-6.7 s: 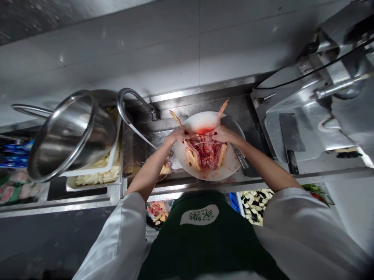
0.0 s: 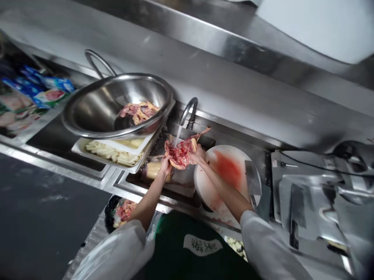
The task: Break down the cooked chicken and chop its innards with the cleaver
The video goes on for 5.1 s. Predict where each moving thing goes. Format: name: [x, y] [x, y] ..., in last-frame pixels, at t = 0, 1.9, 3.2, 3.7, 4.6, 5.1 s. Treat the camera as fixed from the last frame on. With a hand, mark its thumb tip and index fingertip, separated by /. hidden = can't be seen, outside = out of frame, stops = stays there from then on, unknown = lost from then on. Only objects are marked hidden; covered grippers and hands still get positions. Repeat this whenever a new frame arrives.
split-open chicken carcass: [182, 152] [170, 152] hidden [181, 163] [185, 170] [185, 170]
steel-handled cleaver: [252, 177] [252, 177] [252, 177] [247, 174] [228, 177] [243, 190]
left hand: [173, 157]/[171, 154] [175, 164]/[174, 165] unknown
right hand: [188, 153]/[193, 148] [183, 134]/[182, 130] [195, 120]/[195, 125] [239, 189]/[239, 188] [216, 198]/[225, 190] [233, 211]/[238, 202]

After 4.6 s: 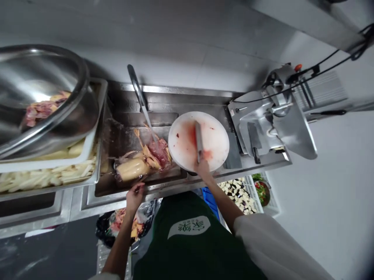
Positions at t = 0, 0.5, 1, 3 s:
steel-handled cleaver: [199, 138] [215, 143] [164, 145] hidden
left hand: [143, 185]/[145, 184] [140, 187]/[142, 185] [138, 183]/[138, 182] [116, 195]/[119, 193]
right hand: [196, 161]/[201, 152] [212, 163]/[214, 155] [167, 171]/[169, 158] unknown

